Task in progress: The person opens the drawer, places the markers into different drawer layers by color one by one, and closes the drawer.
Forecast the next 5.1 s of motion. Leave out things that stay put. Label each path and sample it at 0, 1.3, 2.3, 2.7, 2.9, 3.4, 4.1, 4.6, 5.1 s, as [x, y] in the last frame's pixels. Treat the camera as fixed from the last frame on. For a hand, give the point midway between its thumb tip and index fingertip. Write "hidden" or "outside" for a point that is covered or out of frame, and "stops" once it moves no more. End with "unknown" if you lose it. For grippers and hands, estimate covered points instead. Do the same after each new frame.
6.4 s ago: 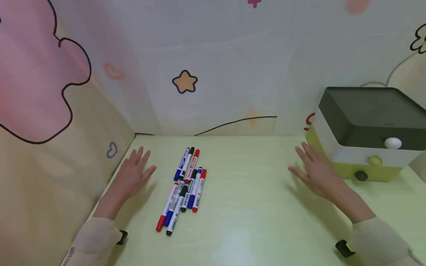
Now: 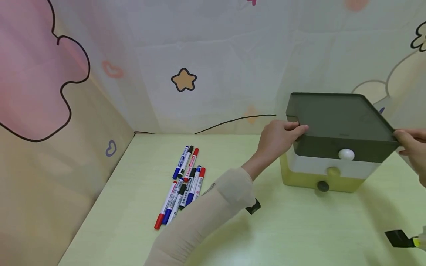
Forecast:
three-tier drawer box: [336, 142] [316, 144] [300, 145] [296, 146] [293, 146] [286, 145] [280, 144] stops
dark green drawer with white knob: [343, 150] [323, 152] [307, 154] [302, 154] [299, 154] [291, 153] [284, 152] stops
left hand: [301, 127] [281, 131] [266, 133] [261, 133] [258, 133] [251, 134] [244, 133] stops
right hand: [385, 132] [365, 134] [347, 136] [341, 134] [336, 134] [328, 134] [323, 133] [323, 130] [321, 128]

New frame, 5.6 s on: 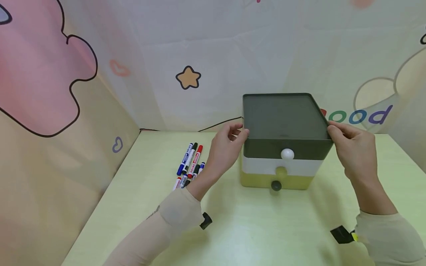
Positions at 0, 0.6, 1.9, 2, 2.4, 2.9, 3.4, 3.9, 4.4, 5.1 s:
dark green drawer with white knob: [287, 149] [287, 149] [287, 150] [287, 150] [287, 150] [288, 152] [290, 156] [291, 159] [292, 162] [295, 168]
left hand: [246, 129] [266, 150] [287, 153] [288, 153] [290, 153] [290, 155] [291, 164] [293, 170] [294, 176] [296, 191]

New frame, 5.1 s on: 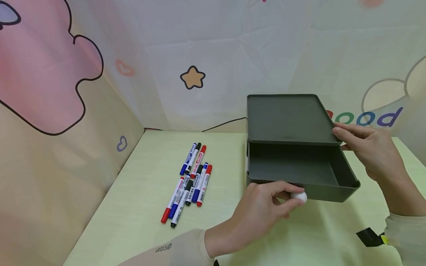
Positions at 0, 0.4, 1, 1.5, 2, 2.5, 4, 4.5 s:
dark green drawer with white knob: [299, 171] [300, 175] [303, 180] [305, 184] stops
left hand: [300, 194] [301, 201] [306, 214] [309, 223] [306, 227] [306, 228] [242, 203] [229, 195]

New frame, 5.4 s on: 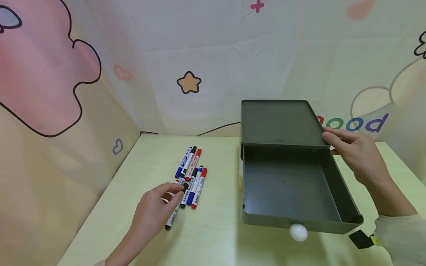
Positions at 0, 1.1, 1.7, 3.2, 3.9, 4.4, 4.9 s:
red-capped white marker: [168, 202] [168, 202] [168, 202] [166, 200] [163, 198] [166, 194] [174, 189]
left hand: [189, 188] [175, 184] [175, 192] [171, 193] [169, 191] [172, 188] [180, 184]

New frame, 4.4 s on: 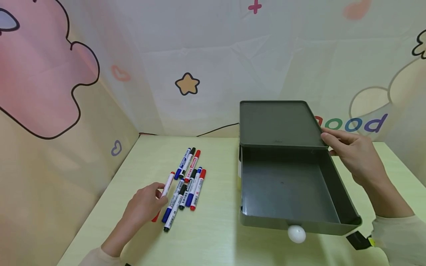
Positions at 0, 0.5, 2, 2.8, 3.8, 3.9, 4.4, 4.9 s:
red-capped white marker: [164, 196] [172, 191] [219, 171] [270, 170] [289, 189] [291, 190] [294, 194] [294, 219]
left hand: [171, 189] [179, 185] [224, 166] [270, 166] [283, 186] [283, 187] [283, 191] [282, 192]

